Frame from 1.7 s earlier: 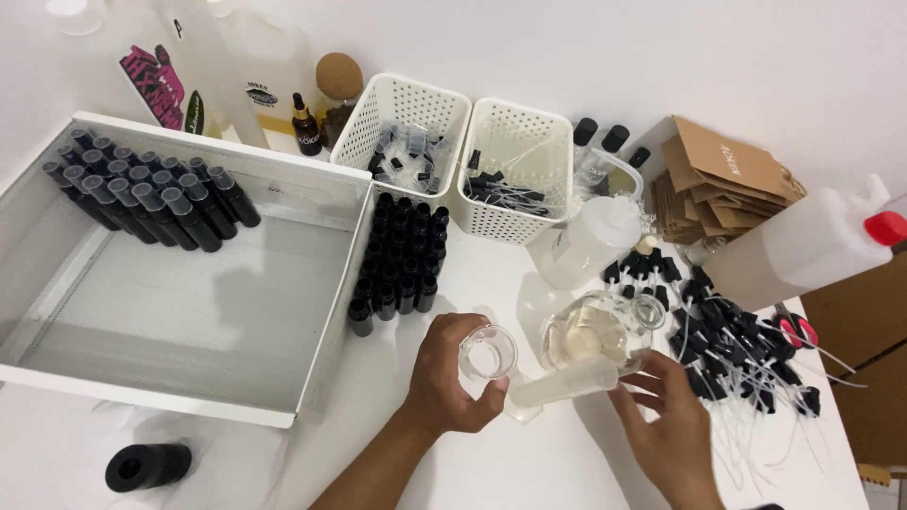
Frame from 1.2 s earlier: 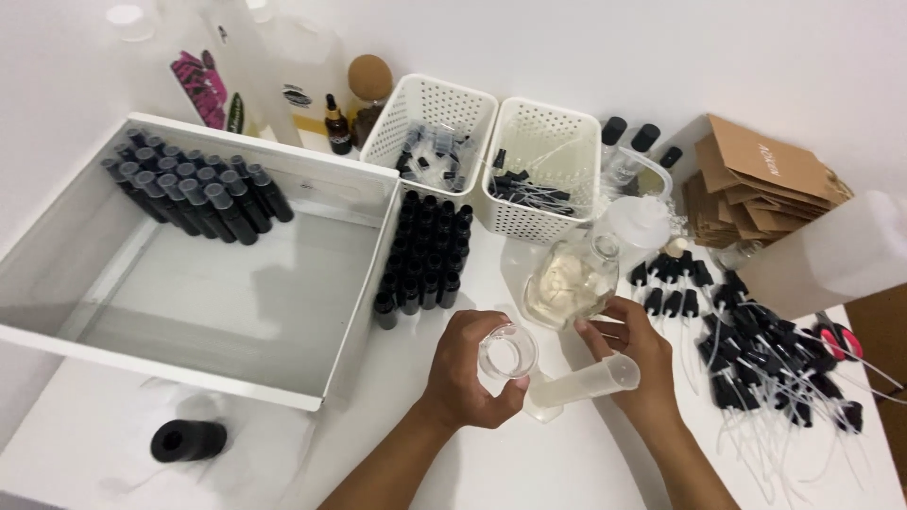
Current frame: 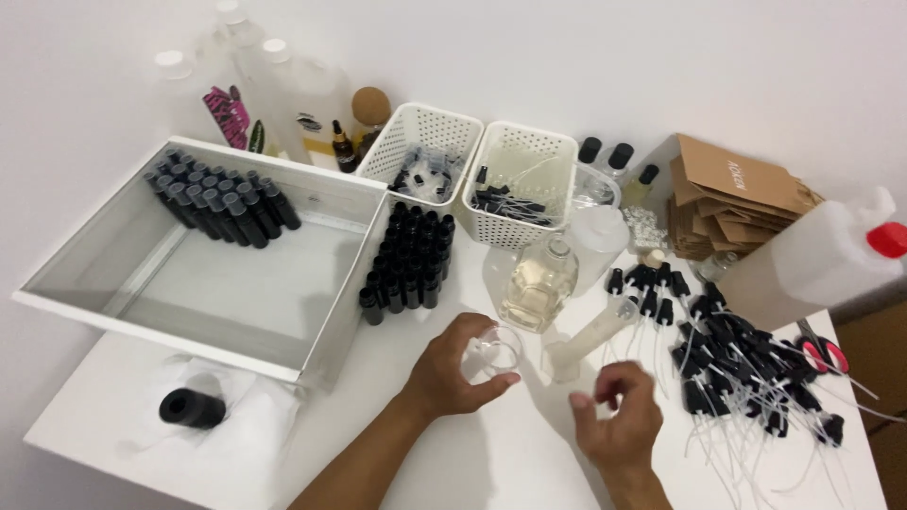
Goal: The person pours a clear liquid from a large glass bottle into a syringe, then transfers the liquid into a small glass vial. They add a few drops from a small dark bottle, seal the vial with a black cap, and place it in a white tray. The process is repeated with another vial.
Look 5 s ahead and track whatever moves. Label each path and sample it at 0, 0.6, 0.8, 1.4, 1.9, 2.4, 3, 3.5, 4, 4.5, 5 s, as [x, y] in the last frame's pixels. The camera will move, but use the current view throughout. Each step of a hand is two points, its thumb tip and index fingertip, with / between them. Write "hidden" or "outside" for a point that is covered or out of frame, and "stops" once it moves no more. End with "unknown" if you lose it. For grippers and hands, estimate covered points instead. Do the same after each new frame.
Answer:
small glass beaker: [492, 353] [540, 376] [543, 375] [544, 379] [555, 383] [564, 380] [531, 373] [525, 371] [520, 364] stops
small black vial: [370, 305] [370, 305] [370, 305] [378, 332] [459, 339] [465, 361] [484, 376] stops
left hand: [513, 379]/[489, 326] [527, 442]/[522, 341] [437, 326]/[411, 281] [377, 333]/[368, 343] [467, 345]/[472, 318] [465, 373]/[476, 350] [479, 383]/[486, 352] stops
right hand: [576, 391]/[604, 385] [525, 396]/[555, 354] [528, 394]/[557, 354] [527, 395]/[557, 354] [537, 406]/[563, 354] [550, 403]/[568, 340] [533, 398]/[535, 343] [529, 389]/[526, 339] [526, 382]/[521, 336] [524, 379]/[515, 334] [528, 377]/[515, 332]

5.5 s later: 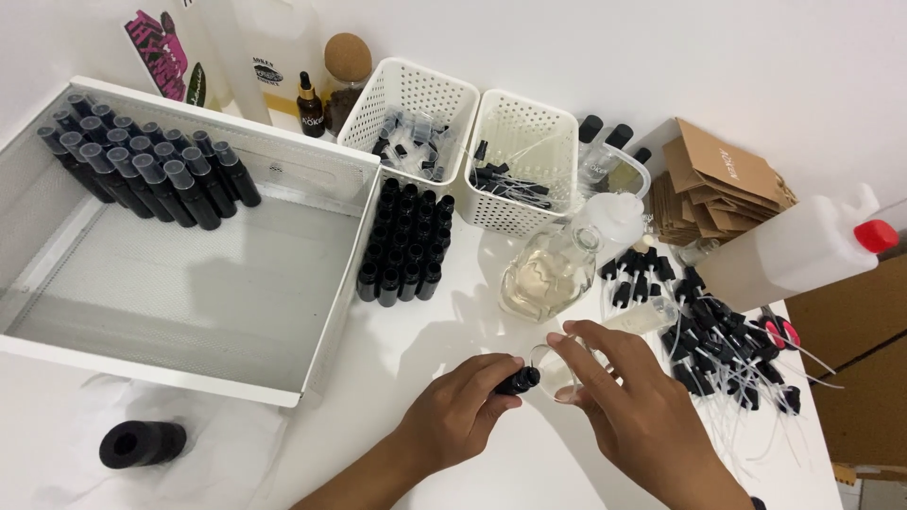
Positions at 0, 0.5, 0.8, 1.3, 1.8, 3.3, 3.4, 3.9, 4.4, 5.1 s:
small glass beaker: [557, 368] [557, 369] [555, 368] [550, 366] [549, 364] [546, 356] [547, 356] [559, 365] [549, 391] [545, 389]
small black vial: [513, 381] [513, 382] [512, 380] [508, 379] [509, 378] [502, 370] [502, 370] [496, 362] [483, 353] [488, 355]
left hand: [512, 395]/[517, 362] [513, 398]/[517, 362] [511, 395]/[515, 361] [510, 393]/[512, 360] [508, 393]/[511, 357] [499, 380]/[506, 348] [498, 381]/[506, 348] [494, 376]/[497, 344] [487, 367]/[488, 332] [492, 370]/[494, 337]
right hand: [570, 380]/[559, 339] [569, 380]/[554, 340] [566, 380]/[552, 340] [560, 378]/[546, 338] [560, 374]/[542, 336] [618, 368]/[522, 341] [618, 371]/[520, 341] [561, 381]/[557, 344] [538, 413]/[556, 367] [690, 366]/[694, 352]

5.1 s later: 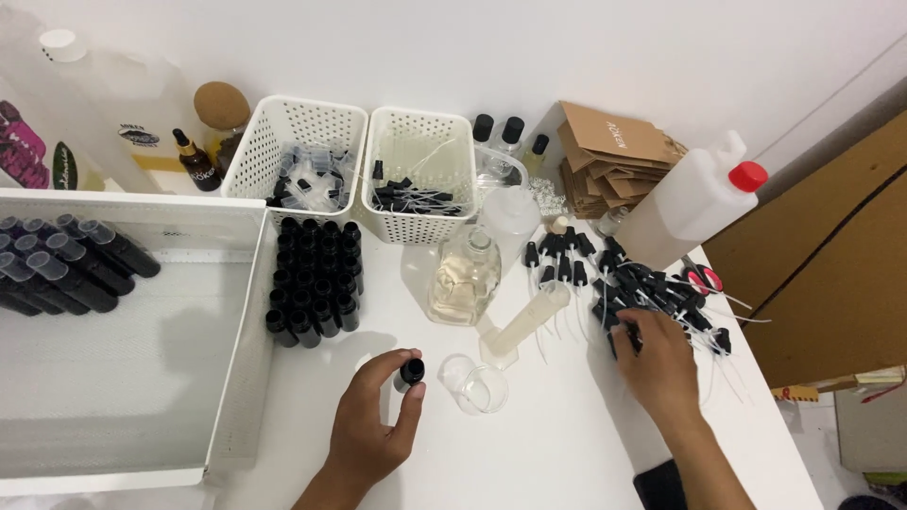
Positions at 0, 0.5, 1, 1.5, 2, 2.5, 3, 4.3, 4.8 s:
small black vial: [408, 374] [406, 376] [409, 377] [421, 384] [424, 389] [422, 392] [402, 389] stops
black spray cap with dip tube: hidden [607, 314] [711, 334] [590, 367] [496, 387] [466, 384] [429, 372] [421, 362] [426, 368]
left hand: [415, 388]/[412, 355] [414, 389]/[407, 355] [418, 390]/[411, 358] [423, 395]/[420, 370] [427, 399]/[423, 375] [418, 404]/[422, 375] [404, 397]/[405, 369] stops
right hand: [619, 332]/[621, 317] [598, 326]/[608, 305] [708, 360]/[700, 324] [573, 380]/[596, 359] [480, 405]/[487, 378] [454, 402]/[445, 372] [407, 393]/[420, 370] [408, 384]/[425, 360] [416, 373]/[448, 373]

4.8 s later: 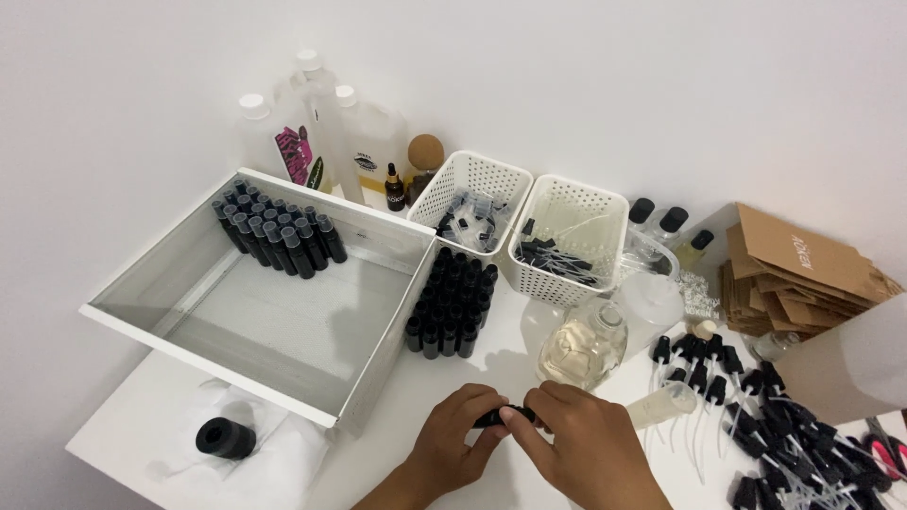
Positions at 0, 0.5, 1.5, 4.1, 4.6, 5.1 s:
small black vial: [488, 419] [480, 420] [508, 441] hidden hidden hidden
left hand: [504, 424]/[503, 401] [494, 426]/[503, 400] [513, 463]/[535, 407] [436, 467]/[480, 448] [499, 469]/[511, 487] [502, 482]/[510, 461]
right hand: [509, 416]/[537, 429] [505, 413]/[510, 401] [523, 430]/[488, 425] unknown

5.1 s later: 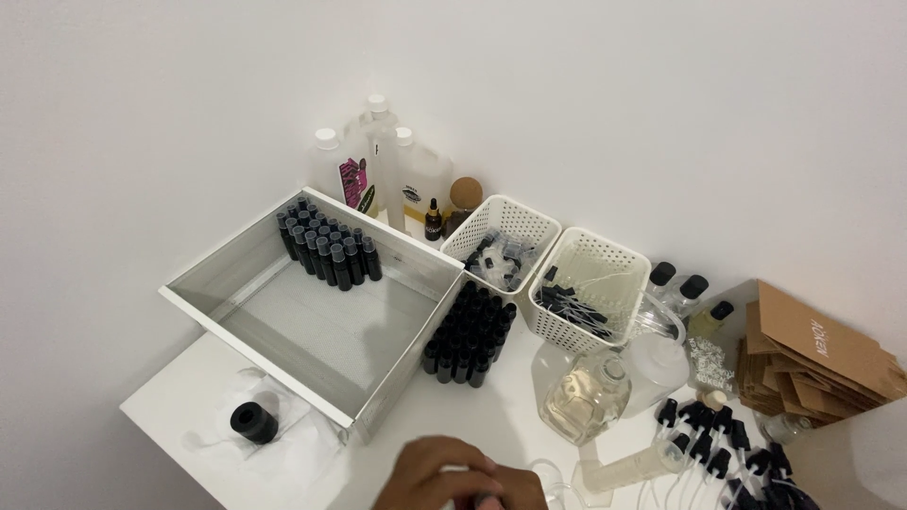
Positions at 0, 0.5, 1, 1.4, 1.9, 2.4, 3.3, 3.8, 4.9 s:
clear glass bottle: [585, 395] [585, 395] [585, 395] [585, 395] [585, 395] [585, 395] [589, 394] [608, 432] [643, 438]
translucent plastic measuring cylinder: [631, 468] [631, 468] [631, 468] [631, 468] [631, 468] [631, 468] [529, 408] [547, 404] [561, 409]
small black vial: hidden [364, 296] [362, 274] stops
left hand: [491, 502]/[501, 486] [364, 278]/[364, 261] [350, 265]/[364, 253] [348, 255]/[359, 241] [388, 269]/[386, 259] [544, 469]/[551, 447] [529, 427]/[521, 402] [521, 433]/[520, 393] [527, 437]/[538, 404]
right hand: [482, 492]/outside [550, 451]/[497, 425] [526, 446]/[485, 441] [517, 451]/[479, 443] [630, 482]/[578, 447] [673, 480]/[683, 427] [566, 424]/[633, 369] [574, 444]/[646, 410] [616, 466]/[629, 386]

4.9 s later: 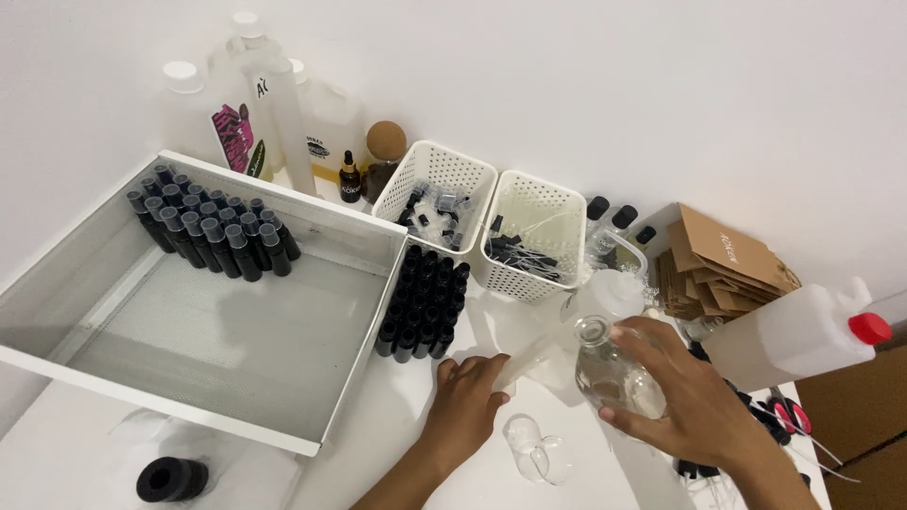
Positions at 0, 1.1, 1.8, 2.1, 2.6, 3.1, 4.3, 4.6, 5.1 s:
right hand: [608, 411]/[612, 331] [623, 416]/[593, 327] stops

